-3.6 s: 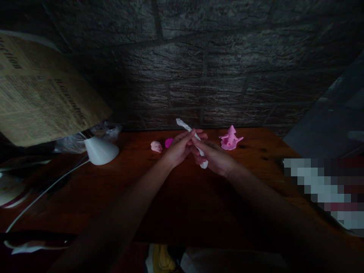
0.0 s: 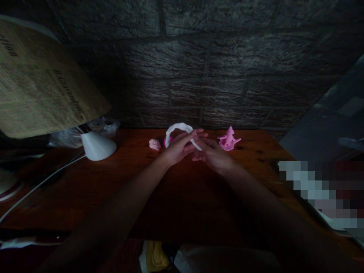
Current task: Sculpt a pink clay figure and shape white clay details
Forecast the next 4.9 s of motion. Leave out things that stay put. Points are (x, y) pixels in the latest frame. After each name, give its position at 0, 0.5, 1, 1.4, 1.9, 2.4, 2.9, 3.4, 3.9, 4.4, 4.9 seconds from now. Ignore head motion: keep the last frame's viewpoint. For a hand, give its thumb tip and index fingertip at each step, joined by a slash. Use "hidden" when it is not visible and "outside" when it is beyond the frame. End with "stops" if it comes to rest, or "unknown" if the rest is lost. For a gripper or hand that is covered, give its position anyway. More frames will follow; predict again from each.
white modeling clay: (182, 127) (181, 126) (179, 129) (182, 130) (182, 130) (186, 138) (207, 141) (203, 149) (201, 138) (195, 157) (192, 152)
left hand: (196, 130)/(203, 130) (197, 132)/(199, 133) (195, 127)/(201, 131) (197, 128)/(196, 140) (198, 132)/(198, 140) (201, 146)/(198, 151) (212, 148)/(202, 185) (196, 130)/(193, 144) (202, 139)/(203, 131) (198, 133)/(202, 136) (195, 131)/(196, 135)
right hand: (190, 136)/(187, 147) (194, 131)/(187, 143) (192, 133)/(186, 148) (198, 127)/(189, 142) (192, 135)/(189, 145) (189, 142)/(186, 148) (204, 127)/(205, 128) (207, 124)/(205, 130) (206, 129)/(206, 126) (196, 134)/(193, 138) (191, 139)/(187, 141)

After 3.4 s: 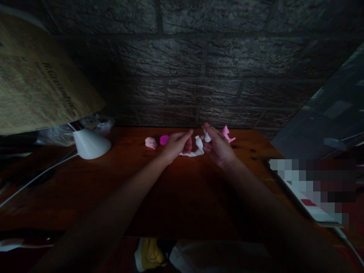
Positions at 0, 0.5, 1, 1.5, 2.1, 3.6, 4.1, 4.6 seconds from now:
white modeling clay: (199, 148) (198, 137) (191, 155) (188, 150) (187, 151) (188, 145) (194, 148) (200, 146)
left hand: (193, 129)/(189, 143) (199, 138)/(199, 130) (194, 132)/(198, 135) (191, 130)/(192, 134) (180, 118)/(175, 127) (162, 111)/(172, 119) (167, 116)/(177, 122) (192, 130)/(193, 131)
right hand: (203, 123)/(201, 129) (202, 128)/(202, 125) (193, 133)/(189, 137) (188, 138)/(183, 139) (197, 132)/(193, 136) (190, 153)/(186, 141) (193, 131)/(191, 139) (204, 120)/(197, 133)

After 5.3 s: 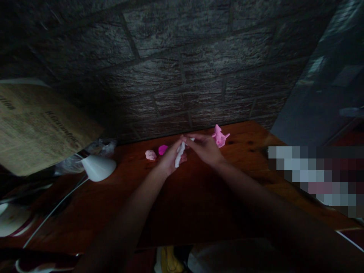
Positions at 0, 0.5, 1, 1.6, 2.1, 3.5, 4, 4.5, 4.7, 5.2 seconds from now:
white modeling clay: (180, 152) (177, 149) (194, 149) (193, 143) (197, 153) (180, 154) (195, 153) (195, 161) (196, 162) (192, 151)
left hand: (186, 134)/(187, 145) (181, 135)/(179, 138) (197, 151)/(196, 133) (177, 141)/(176, 127) (189, 145)/(188, 131) (176, 126)/(184, 149) (204, 152)/(200, 131) (192, 148)/(191, 128) (196, 150)/(194, 129) (201, 150)/(199, 142)
right hand: (182, 139)/(181, 141) (177, 148)/(179, 127) (188, 132)/(180, 143) (180, 145)/(185, 145) (189, 140)/(189, 141) (187, 139)/(178, 152) (192, 130)/(175, 138) (183, 143)/(182, 149) (184, 141)/(186, 149) (195, 128)/(185, 144)

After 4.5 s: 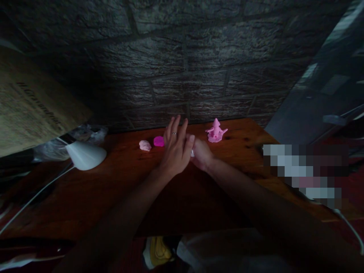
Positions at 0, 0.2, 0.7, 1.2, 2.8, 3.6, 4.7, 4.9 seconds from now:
white modeling clay: (192, 153) (193, 155) (190, 143) (168, 133) (196, 147) (175, 139) (191, 151) (190, 150)
left hand: (190, 140)/(191, 119) (195, 142)/(194, 121) (199, 143)/(197, 134) (181, 124)/(179, 133) (191, 137)/(197, 133) (189, 131)/(183, 128) (182, 134)/(188, 125) (172, 130)/(183, 125)
right hand: (180, 135)/(179, 141) (182, 133)/(183, 141) (194, 119)/(183, 136) (197, 122)/(182, 137) unknown

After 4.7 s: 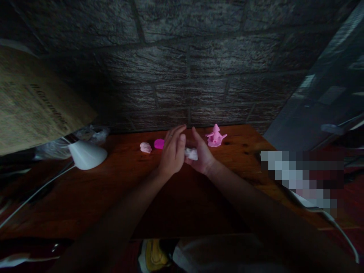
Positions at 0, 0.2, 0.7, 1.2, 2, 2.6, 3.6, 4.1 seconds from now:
white modeling clay: (191, 154) (190, 154) (193, 145) (177, 141) (184, 143) (193, 159) (183, 141) (183, 140)
left hand: (183, 137)/(189, 129) (174, 134)/(184, 129) (185, 138)/(192, 133) (192, 136)/(185, 140) (172, 130)/(188, 145) (191, 141)/(197, 140) (185, 145)/(187, 137) (188, 143)/(188, 136)
right hand: (192, 126)/(180, 140) (189, 125)/(185, 144) (199, 124)/(187, 135) (194, 129)/(178, 140) (189, 136)/(176, 145) (199, 131)/(186, 138) (180, 140)/(181, 135) (183, 139)/(183, 137)

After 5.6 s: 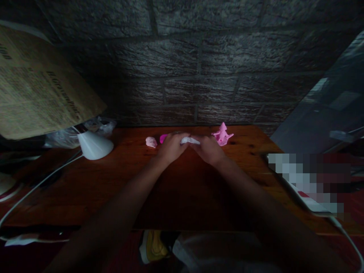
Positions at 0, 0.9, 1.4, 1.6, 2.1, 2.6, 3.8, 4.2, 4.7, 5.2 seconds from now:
white modeling clay: (190, 140) (180, 142) (190, 140) (191, 141) (189, 138) stops
left hand: (187, 142)/(193, 138) (184, 139)/(186, 137) (188, 142)/(191, 133) (195, 140)/(199, 127) (195, 136)/(198, 131) (190, 130)/(193, 126) (194, 132)/(195, 127) (195, 134)/(198, 127) (194, 133)/(197, 124) (191, 129)/(194, 126)
right hand: (191, 145)/(185, 142) (176, 147)/(170, 148) (191, 129)/(191, 131) (193, 125)/(194, 134) (193, 126)/(193, 135) (190, 132)/(190, 132) (193, 129)/(193, 128) (188, 132)/(189, 134) (191, 130)/(191, 131) (189, 131)/(188, 132)

